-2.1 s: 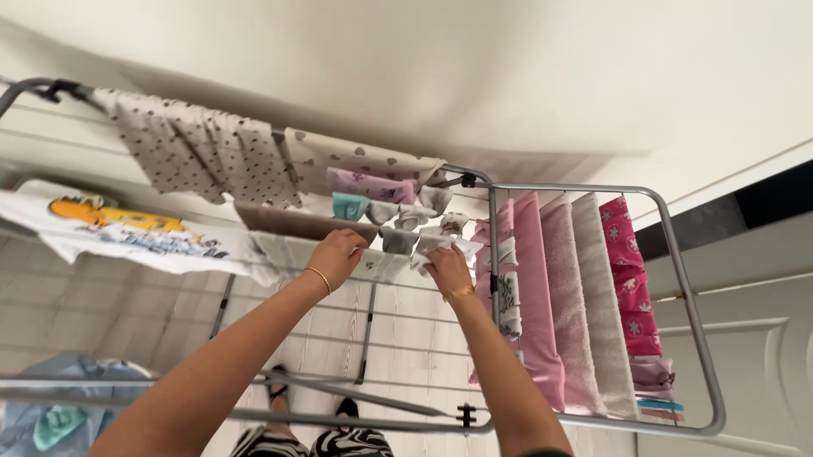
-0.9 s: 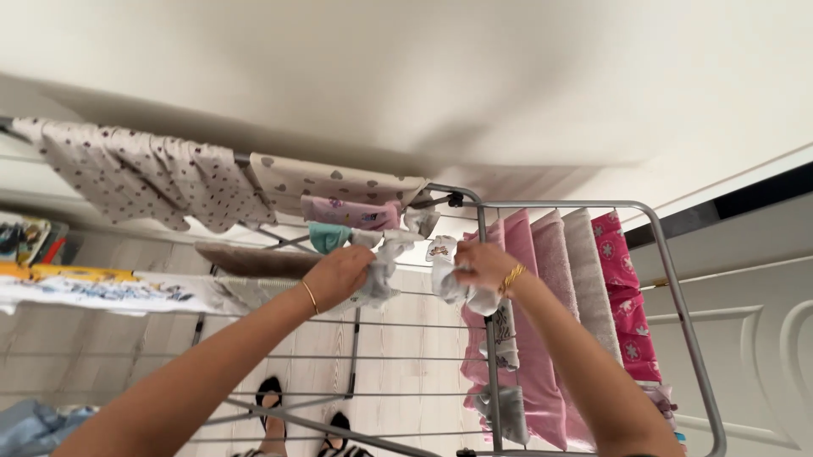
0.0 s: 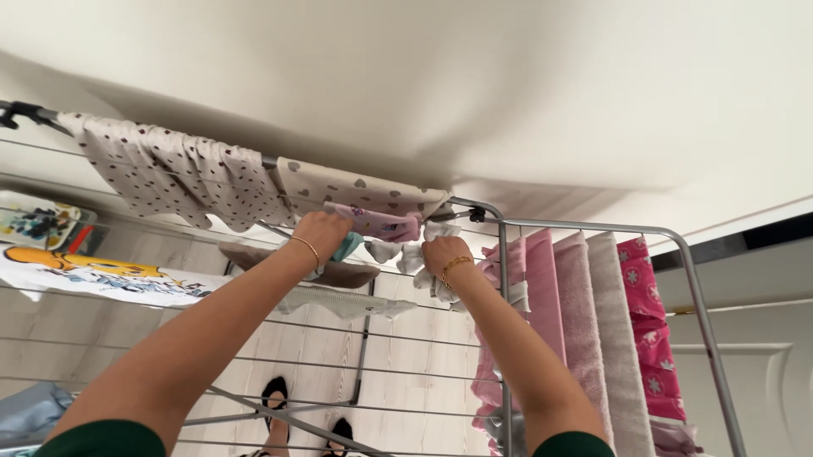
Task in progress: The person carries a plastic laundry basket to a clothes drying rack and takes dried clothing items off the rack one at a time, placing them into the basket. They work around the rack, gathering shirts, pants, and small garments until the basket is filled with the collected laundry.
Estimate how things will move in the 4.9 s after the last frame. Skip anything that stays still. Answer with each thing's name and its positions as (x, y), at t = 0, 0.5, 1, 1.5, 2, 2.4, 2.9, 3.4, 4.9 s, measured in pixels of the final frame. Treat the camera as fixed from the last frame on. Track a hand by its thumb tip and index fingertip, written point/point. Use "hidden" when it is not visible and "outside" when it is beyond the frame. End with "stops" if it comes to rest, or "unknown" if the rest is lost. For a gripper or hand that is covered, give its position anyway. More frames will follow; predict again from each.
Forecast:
bundle of small white, grey, teal and pink socks: (394, 246) (422, 250) (407, 237) (406, 235) (131, 378) outside outside stops
stack of green, brown and heart-print towels: (337, 294) (337, 294) (337, 294) (337, 294) (337, 294) (337, 294) (337, 294) (337, 294) (328, 254)
left hand: (331, 238)/(343, 229) (388, 252)/(387, 250) (365, 226)/(358, 215) (344, 231)/(332, 224) outside outside outside outside (280, 216)/(289, 210)
right hand: (423, 262)/(432, 252) (460, 252)/(475, 256) (457, 235)/(458, 232) (453, 237)/(452, 233) (13, 441)/outside outside outside outside (411, 242)/(413, 230)

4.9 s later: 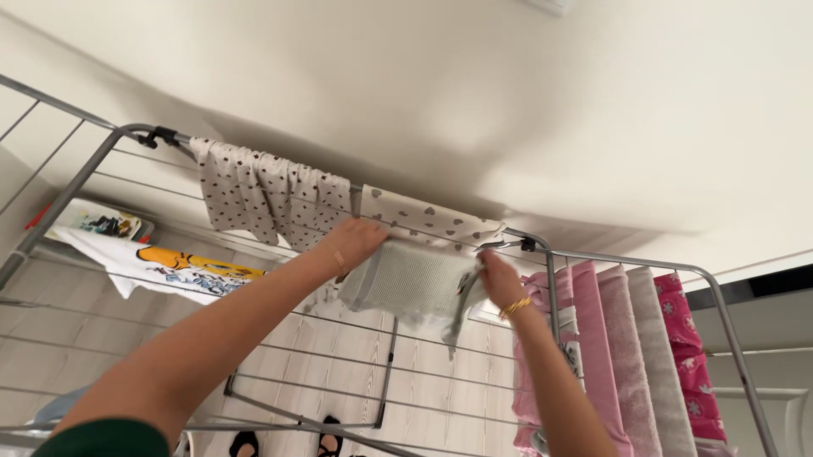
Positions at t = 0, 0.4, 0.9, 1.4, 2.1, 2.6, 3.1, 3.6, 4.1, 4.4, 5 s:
stack of green, brown and heart-print towels: (413, 277) (425, 263) (445, 255) (332, 255) outside outside outside stops
white polka-dot garment: (273, 193) (273, 193) (273, 193) (273, 193) (273, 193) (273, 193) (273, 193) (272, 190) (276, 175) (292, 191) (42, 305)
left hand: (373, 241)/(380, 236) (397, 201)/(397, 195) (405, 198)/(410, 192) (199, 194)/(173, 170) outside outside (98, 295)/(95, 300) (206, 150)/(188, 132) (230, 139)/(226, 144) (242, 194)/(249, 194) outside
right hand: (477, 271)/(478, 260) (466, 225)/(467, 204) (499, 222)/(499, 202) (418, 166)/(416, 149) outside outside (260, 262)/(262, 257) (346, 166)/(362, 192) (317, 163)/(325, 156) (335, 210)/(325, 209) (74, 182)/(71, 149)

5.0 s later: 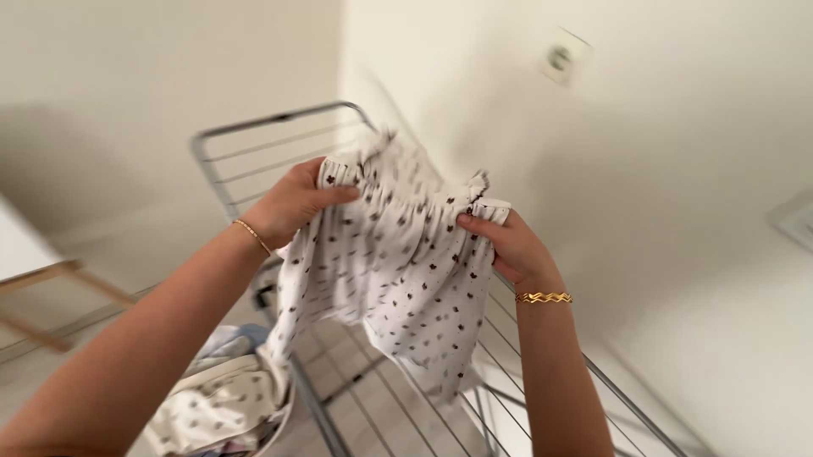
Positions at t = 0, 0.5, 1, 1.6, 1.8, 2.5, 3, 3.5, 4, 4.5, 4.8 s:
white polka-dot garment: (387, 260) (139, 282) (12, 382) (131, 328) (169, 379) (220, 363) stops
white Tweety T-shirt: (403, 317) (403, 317) (403, 317) (403, 317) (403, 317) (413, 316) (433, 333) (422, 249) (173, 303) (194, 292) (217, 371)
left hand: (354, 194)/(359, 175) outside outside (73, 300)/(96, 287) (86, 316)/(112, 305) (380, 291)/(387, 287) (407, 284)/(417, 278) (349, 180)/(346, 188) (101, 245)/(145, 223) (58, 293)/(57, 286) (104, 404)/(123, 377)
right hand: (466, 215)/(461, 200) (268, 214)/(257, 192) outside (161, 375)/(141, 353) (198, 435)/(184, 432) (456, 356)/(471, 347) (499, 323)/(497, 320) (547, 236)/(549, 234) (119, 258)/(99, 180) (168, 283)/(162, 284) (202, 364)/(190, 357)

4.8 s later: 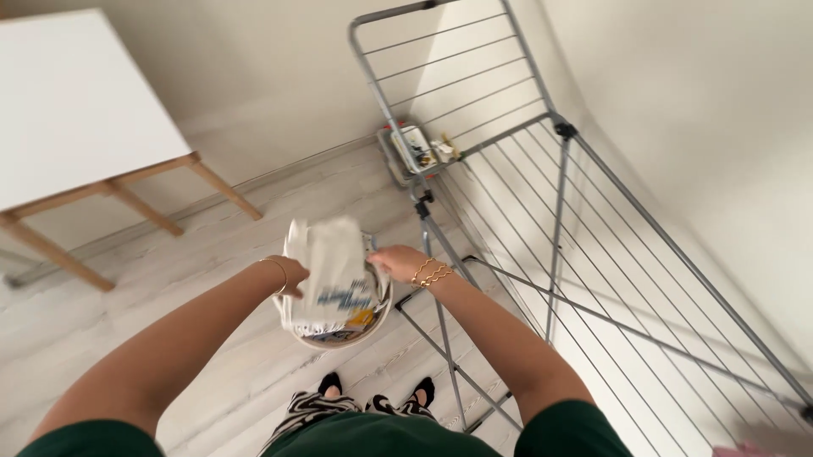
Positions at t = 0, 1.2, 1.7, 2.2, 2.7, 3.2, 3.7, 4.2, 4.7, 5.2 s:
bunch of pink and grey socks: hidden outside outside outside outside outside (574, 322) (357, 281) stops
left hand: (297, 299)/(302, 277) outside outside outside outside outside (629, 372)/(615, 353) (350, 285)/(348, 274) (308, 276)/(314, 279) (566, 275)/(558, 284)
right hand: (381, 274)/(368, 266) outside outside outside outside outside (658, 395)/(658, 361) (379, 291)/(369, 277) (413, 292)/(404, 283) (653, 434)/(648, 421)

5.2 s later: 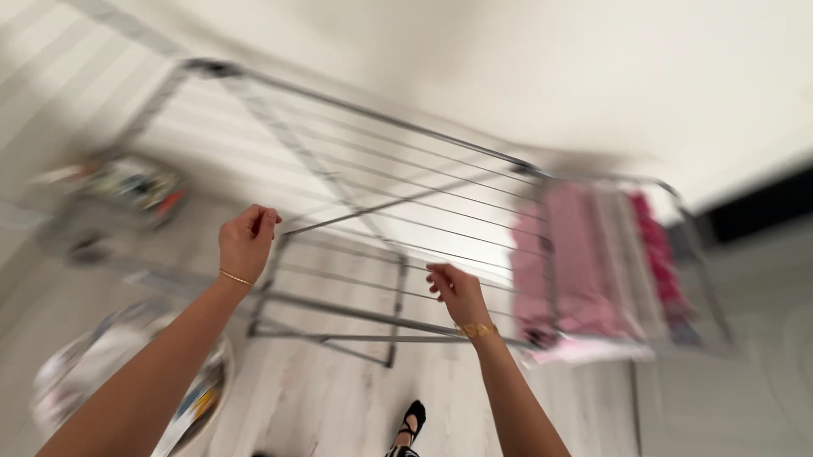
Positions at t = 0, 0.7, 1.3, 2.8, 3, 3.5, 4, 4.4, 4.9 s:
stack of pink shirt and pale towels: (578, 267) (564, 220) (575, 217) (633, 180) (633, 159) (533, 193) outside outside (47, 401)
left hand: (272, 211)/(277, 223) (528, 195)/(546, 188) (562, 167)/(560, 169) (599, 110)/(602, 112) (552, 78)/(549, 79) (367, 95)/(336, 88) (121, 205)/(129, 214) outside (186, 402)/(189, 383)
right hand: (434, 276)/(428, 269) (548, 280)/(560, 278) (592, 274)/(597, 274) (652, 249)/(659, 237) (677, 206)/(688, 189) (559, 78)/(537, 73) (36, 167)/(26, 225) outside (254, 224)/(241, 225)

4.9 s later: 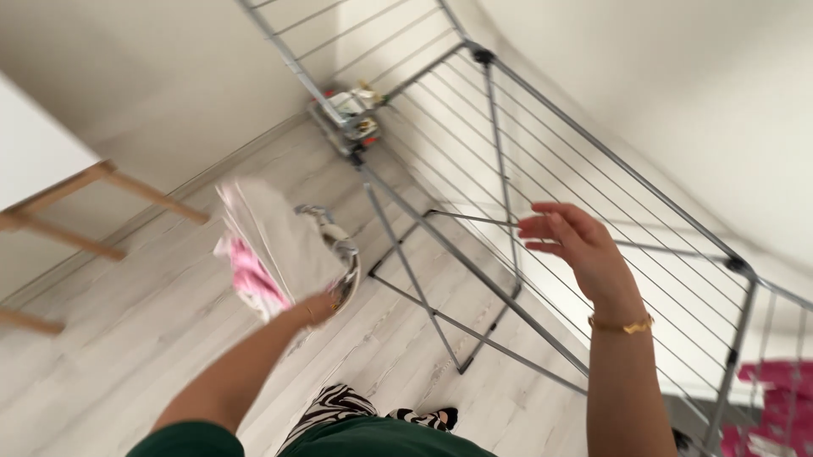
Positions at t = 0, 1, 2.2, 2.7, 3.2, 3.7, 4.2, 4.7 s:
stack of pink shirt and pale towels: (273, 248) hidden (292, 260) (292, 260) (292, 260) (292, 260) (292, 260) hidden
bright pink floral garment: (777, 400) (777, 400) (803, 406) (785, 375) outside (708, 279) (387, 249) (300, 231)
small lilac garment: outside outside outside outside outside (610, 317) (226, 302) (218, 229)
left hand: (334, 310)/(341, 296) outside outside outside outside (652, 289)/(642, 282) (220, 333)/(222, 325) (195, 224)/(196, 217)
right hand: (552, 215)/(532, 209) outside outside outside outside outside (396, 214)/(397, 211) (326, 243)/(327, 235)

